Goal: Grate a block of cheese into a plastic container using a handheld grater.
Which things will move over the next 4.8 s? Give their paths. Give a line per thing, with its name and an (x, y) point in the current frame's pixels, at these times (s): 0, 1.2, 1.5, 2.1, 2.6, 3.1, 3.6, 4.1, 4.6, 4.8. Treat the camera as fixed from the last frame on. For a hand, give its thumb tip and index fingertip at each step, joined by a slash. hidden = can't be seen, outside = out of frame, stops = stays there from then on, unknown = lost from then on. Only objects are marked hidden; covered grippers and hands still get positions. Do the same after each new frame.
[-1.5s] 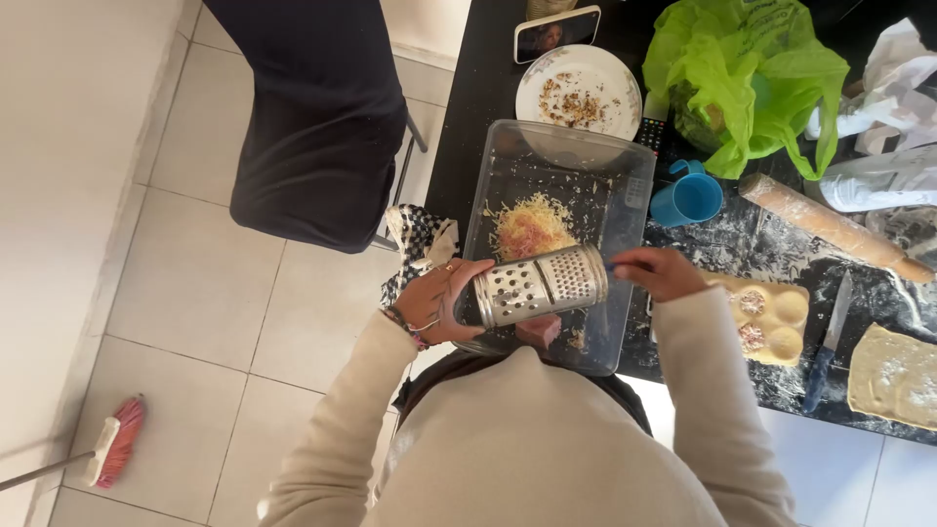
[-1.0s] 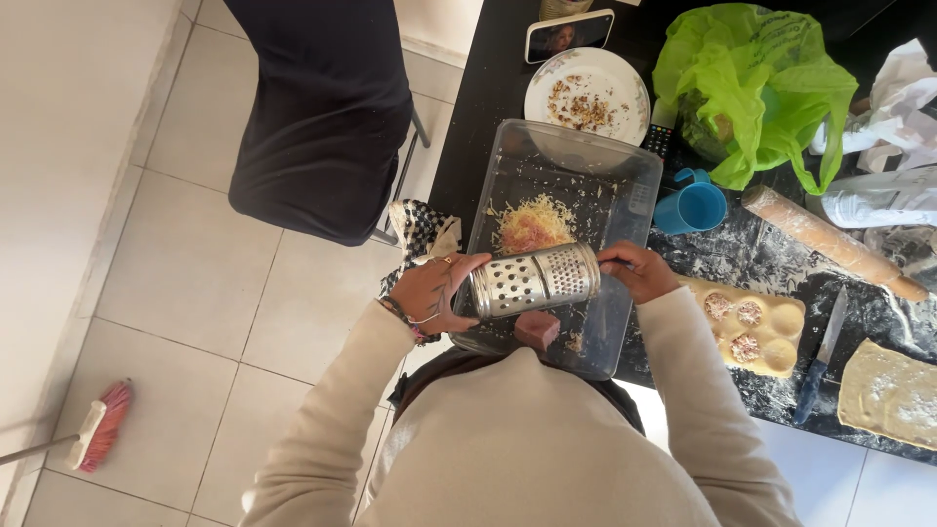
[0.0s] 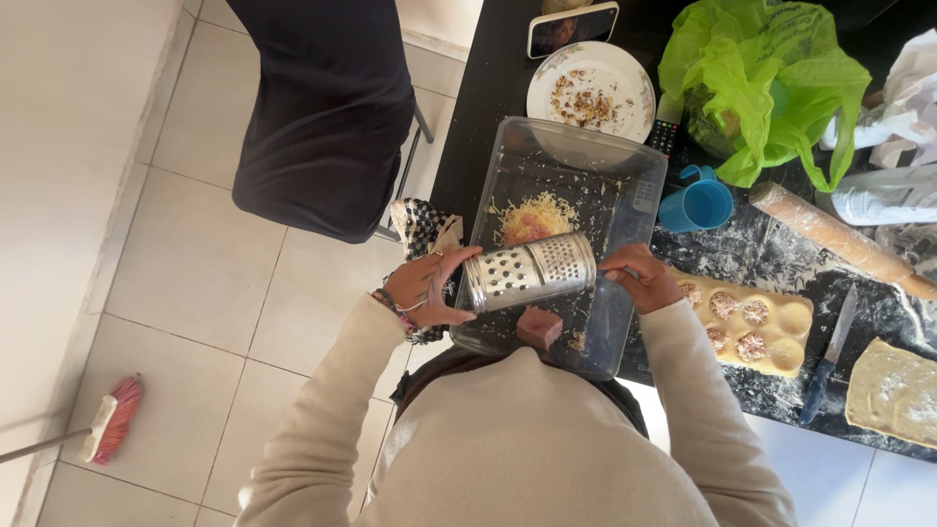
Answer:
cylindrical metal grater: (530, 272) (509, 233) (522, 240) (540, 239) (520, 220) stops
blue-handled spoon: (602, 271) (619, 253) (624, 249) (625, 247) (575, 290) (575, 289) (575, 289) (576, 289) hidden hidden
left hand: (469, 320)/(477, 246) (477, 297)/(449, 230) (492, 301)/(466, 234) (511, 297)/(492, 230) (502, 283)/(466, 223) (508, 287)/(467, 232) (507, 289)/(466, 234) stops
right hand: (609, 276)/(604, 268) (633, 247)/(627, 243) (618, 247)/(625, 244) (620, 246)/(628, 244) (578, 289)/(581, 286) (566, 294)/(557, 283) (576, 241)/(563, 228) (591, 289)/(581, 283) (628, 227)/(626, 218) (616, 265)/(605, 260)

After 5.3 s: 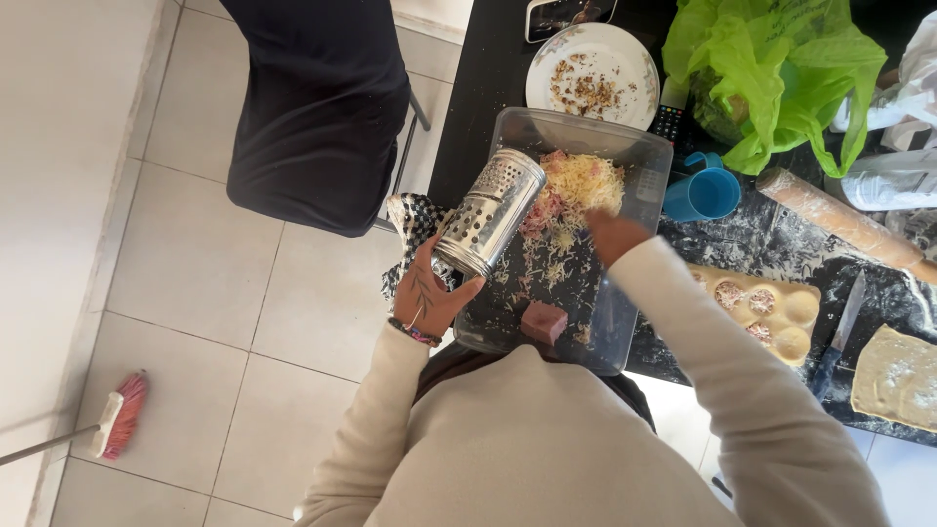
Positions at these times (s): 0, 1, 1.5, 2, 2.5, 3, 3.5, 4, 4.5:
cylindrical metal grater: (490, 212) (495, 217) (495, 221) (509, 242) (519, 264) (512, 270) (512, 257) stops
blue-handled spoon: hidden hidden hidden (588, 206) (620, 212) (619, 174) (633, 155) stops
pink block of ham: (543, 322) (543, 322) (543, 322) (543, 322) (543, 322) (543, 322) (543, 322) (527, 314) (528, 310)
left hand: (481, 284)/(436, 233) (485, 288)/(439, 237) (485, 292)/(440, 239) (489, 301)/(450, 247) (512, 321)/(474, 258) (517, 315)/(481, 258) (513, 309)/(480, 247) (507, 313)/(477, 251) (505, 313)/(477, 248)
right hand: (609, 235)/(597, 215) (581, 271)/(562, 259) (576, 259)/(563, 248) (606, 218)/(606, 208) (626, 217)/(637, 213) (621, 176)/(634, 170) (561, 282)/(572, 269) (515, 326)/(540, 295) (531, 323)/(534, 289)

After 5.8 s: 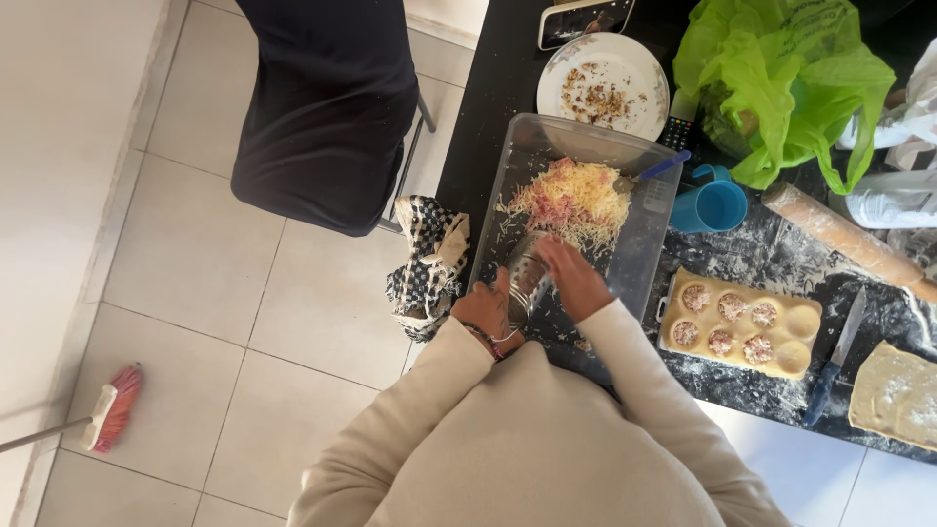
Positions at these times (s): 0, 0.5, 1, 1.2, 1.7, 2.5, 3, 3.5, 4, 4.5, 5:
pink block of ham: (546, 253) (543, 253) (543, 258) (542, 247) (546, 262) (544, 255) (543, 262) (568, 246) (554, 244) (544, 254) (558, 254)
right hand: (552, 268)/(545, 237) (554, 260)/(539, 232) (554, 271)/(536, 247) (552, 259)/(537, 236) (545, 271)/(541, 253) (546, 266)/(535, 251) (553, 277)/(533, 255) (569, 244)/(559, 224) (560, 251)/(545, 236) (547, 263)/(532, 247) (564, 255)/(559, 233)

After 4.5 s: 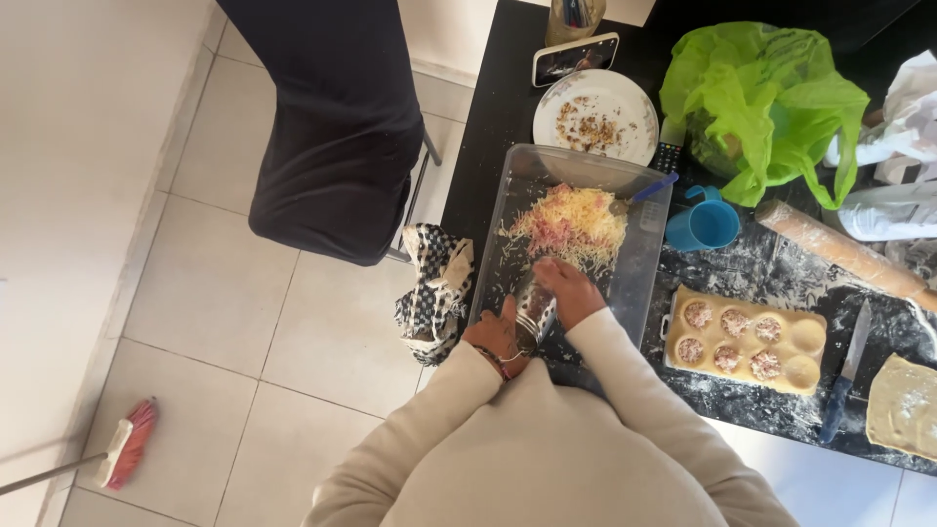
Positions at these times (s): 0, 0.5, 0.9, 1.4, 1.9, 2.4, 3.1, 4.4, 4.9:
pink block of ham: (545, 274) (558, 273) (553, 269) (549, 282) (577, 269) (579, 273) (571, 280) (560, 273) (556, 276)
right hand: (549, 283)/(534, 268) (565, 275)/(559, 254) (565, 277)/(544, 261) (566, 298)/(541, 276) (580, 273)/(584, 245) (591, 264)/(589, 251) (567, 313)/(579, 254) (565, 280)/(568, 247) (571, 285)/(553, 265)

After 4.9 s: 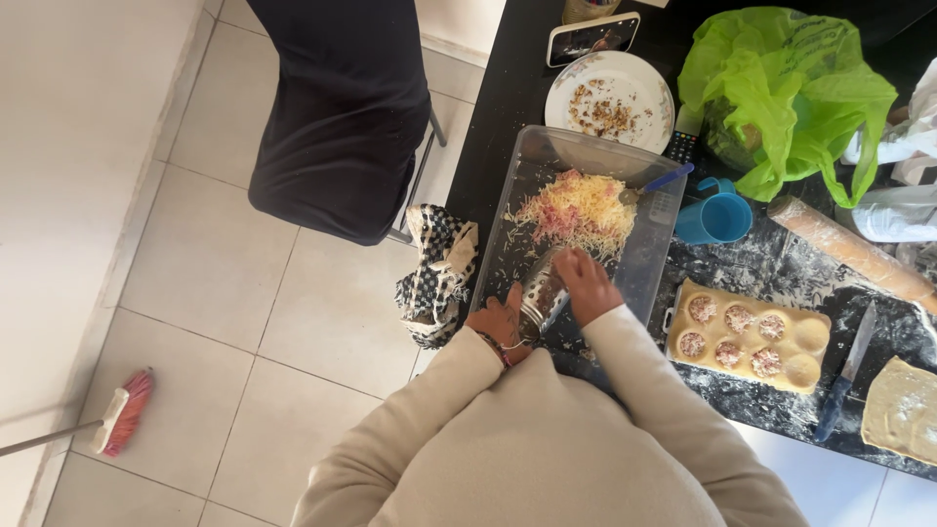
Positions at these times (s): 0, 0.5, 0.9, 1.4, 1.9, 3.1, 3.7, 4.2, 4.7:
pink block of ham: (564, 266) (559, 273) (581, 251) (575, 252) (577, 263) (555, 273) stops
right hand: (578, 276)/(561, 255) (573, 291)/(552, 267) (589, 267)/(573, 246) (586, 265)/(573, 247) (573, 279)/(592, 248) (566, 280)/(547, 272) stops

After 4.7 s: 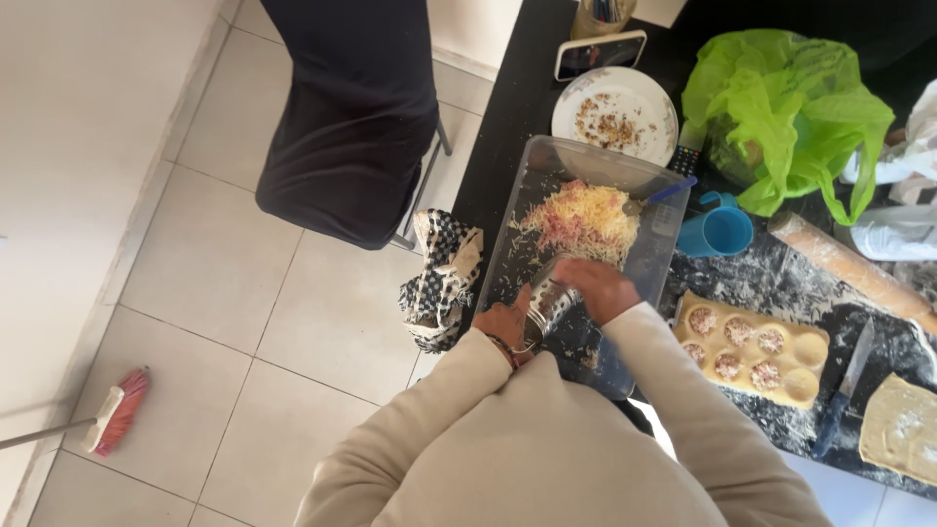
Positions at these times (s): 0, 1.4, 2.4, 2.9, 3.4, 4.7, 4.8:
pink block of ham: (565, 272) (569, 276) (589, 268) (578, 266) (576, 283) (585, 265) (568, 280)
left hand: (528, 353)/(522, 282) (534, 359)/(519, 288) (531, 356)/(516, 288) (534, 354)/(513, 285) (536, 359)/(510, 296) (534, 352)/(507, 289) (536, 354)/(509, 299)
right hand: (582, 275)/(562, 271) (578, 286)/(567, 269) (597, 264)/(586, 249) (586, 273)/(574, 256) (579, 291)/(573, 272) (601, 284)/(579, 253) (591, 297)/(562, 270)

